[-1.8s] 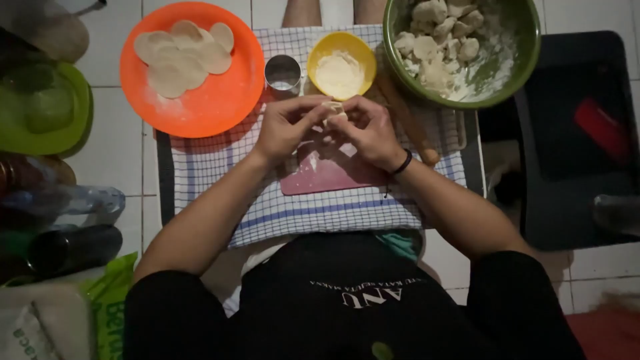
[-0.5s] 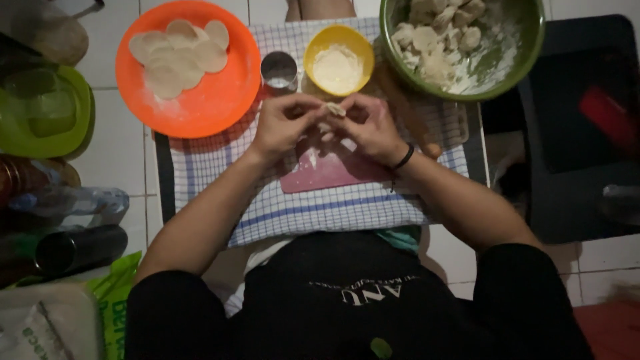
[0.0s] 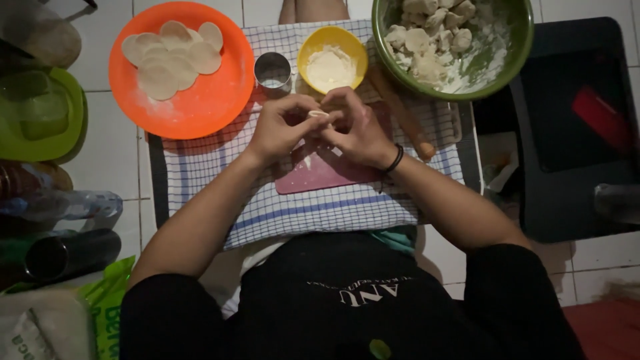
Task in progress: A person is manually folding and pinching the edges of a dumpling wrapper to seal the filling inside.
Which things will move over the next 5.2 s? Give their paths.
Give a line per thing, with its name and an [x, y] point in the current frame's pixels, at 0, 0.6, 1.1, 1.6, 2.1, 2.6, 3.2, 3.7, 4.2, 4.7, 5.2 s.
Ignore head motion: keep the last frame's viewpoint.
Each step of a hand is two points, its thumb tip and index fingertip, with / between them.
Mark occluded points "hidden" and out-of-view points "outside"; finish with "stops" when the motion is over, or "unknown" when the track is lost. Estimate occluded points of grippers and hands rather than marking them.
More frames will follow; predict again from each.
small piece of pale dumpling dough: [319, 116] [317, 116] [324, 114] [321, 113] [333, 113] [322, 110] [323, 112] [319, 111] [322, 109] [319, 110] [320, 104]
left hand: [328, 123]/[323, 114] [331, 121]/[328, 106] [321, 105]/[326, 104] [306, 106]/[313, 79] [323, 121]/[334, 96] [320, 113]/[319, 113] [322, 108]/[328, 107] [324, 107]/[326, 102] [327, 131]/[324, 95] [322, 120]/[320, 91] [314, 114]/[321, 92]
right hand: [321, 129]/[326, 99] [320, 130]/[313, 90] [323, 126]/[319, 81] [326, 125]/[321, 81] [329, 125]/[326, 81] [326, 123]/[319, 89] [320, 122]/[322, 107] [316, 127]/[316, 95] [324, 122]/[325, 95] [335, 108]/[332, 100] [361, 89]/[359, 95]

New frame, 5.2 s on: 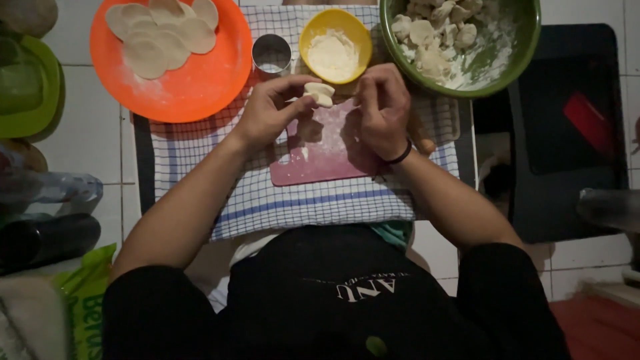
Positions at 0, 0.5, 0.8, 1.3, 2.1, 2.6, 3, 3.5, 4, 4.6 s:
small piece of pale dumpling dough: [319, 94] [320, 98] [319, 102] [323, 104] [320, 116] [324, 121] [332, 118] hidden hidden [333, 119]
left hand: [312, 103]/[320, 82] [312, 100]/[318, 81] [319, 111]/[321, 87] [325, 108]/[326, 98] [324, 119]/[326, 105] [313, 101]/[319, 82] [301, 88]/[318, 83] [300, 84]/[320, 85] [304, 88]/[325, 90] [299, 85]/[322, 85]
right hand: [363, 80]/[360, 86] [336, 103]/[341, 78] [321, 115]/[325, 86] [329, 106]/[328, 99] [325, 114]/[314, 84] [321, 119]/[310, 116] [326, 118]/[314, 119] [344, 106]/[344, 138] [330, 119]/[325, 138] [308, 126]/[301, 116]

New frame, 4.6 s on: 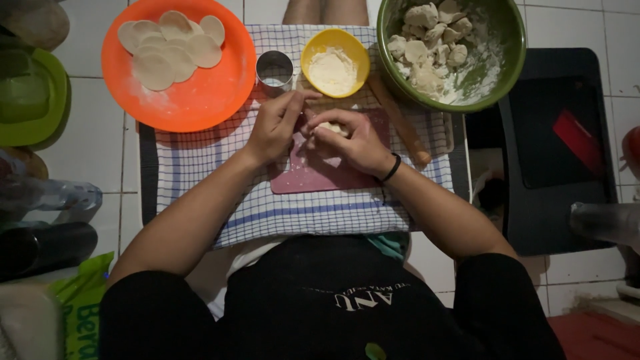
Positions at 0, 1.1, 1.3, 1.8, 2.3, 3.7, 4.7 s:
small piece of pale dumpling dough: [333, 129] [329, 118] [323, 127] hidden hidden hidden [324, 118]
left hand: [300, 96]/[322, 96] [303, 92]/[323, 99] [298, 91]/[317, 97] [299, 94]/[319, 97] [301, 93]/[320, 98] [312, 108]/[314, 129] [296, 95]/[314, 101]
right hand: [308, 135]/[302, 126] [319, 128]/[309, 114] [306, 141]/[307, 113] [314, 133]/[306, 122] [334, 116]/[345, 156] [331, 115]/[321, 138] [310, 123]/[299, 106]

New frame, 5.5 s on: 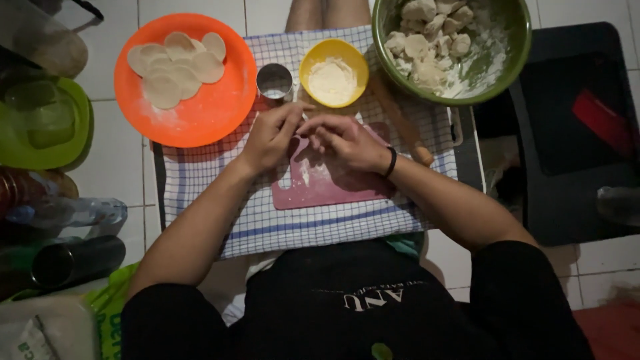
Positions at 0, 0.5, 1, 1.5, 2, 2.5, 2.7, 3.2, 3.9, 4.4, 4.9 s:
right hand: [317, 130]/[301, 131] [314, 140]/[334, 162] [298, 165]/[290, 143] [302, 148]/[289, 143] [312, 143]/[298, 142] [300, 170]/[290, 154] [301, 170]/[292, 151] [309, 143]/[289, 141] [307, 143]/[295, 146] [308, 152]/[296, 151] [306, 150]/[320, 171]

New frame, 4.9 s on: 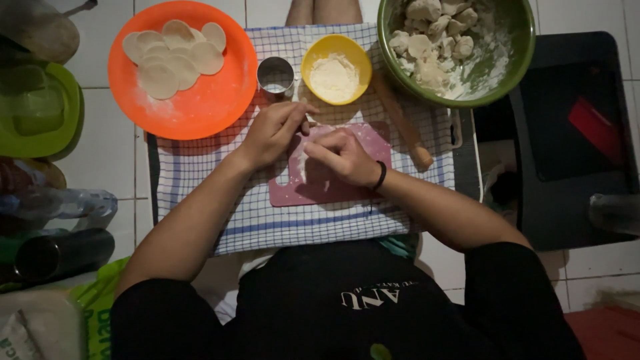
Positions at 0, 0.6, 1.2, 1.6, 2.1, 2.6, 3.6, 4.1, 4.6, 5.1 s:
small piece of pale dumpling dough: hidden [308, 138] [324, 137] [325, 137] [326, 137] [312, 131] hidden hidden [313, 138] [318, 131]
left hand: [302, 108]/[317, 117] [304, 106]/[321, 115] [304, 113]/[318, 118] [303, 109]/[318, 120] [305, 109]/[312, 132] [300, 112]/[317, 116] [304, 108]/[309, 130] [305, 107]/[308, 132] [304, 107]/[300, 136] [304, 108]/[301, 133]
right hand: [309, 147]/[322, 169] [312, 139]/[288, 137] [303, 144]/[288, 127] [317, 135]/[313, 147] [312, 148]/[306, 135] [316, 125]/[299, 127] [329, 131]/[319, 123] [320, 128]/[314, 144] [301, 153]/[296, 135] [306, 137]/[305, 127]

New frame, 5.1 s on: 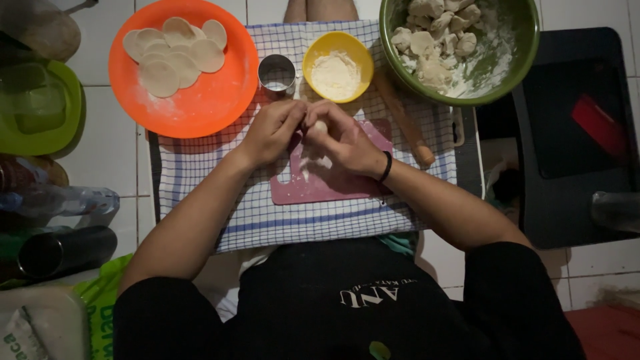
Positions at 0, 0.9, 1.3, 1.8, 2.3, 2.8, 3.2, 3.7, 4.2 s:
small piece of pale dumpling dough: [318, 129] [309, 138] [309, 138] [310, 138] [306, 140] [309, 145] [309, 150] [307, 147] [324, 149]
left hand: [304, 106]/[300, 131] [301, 106]/[316, 115] stops
right hand: [306, 135]/[305, 124] [301, 159]/[293, 137] [300, 151]/[288, 135] [306, 141]/[293, 139] [300, 151]/[284, 140] [301, 159]/[288, 143] [304, 157]/[294, 154] [302, 154]/[289, 150] [304, 158]/[312, 160]

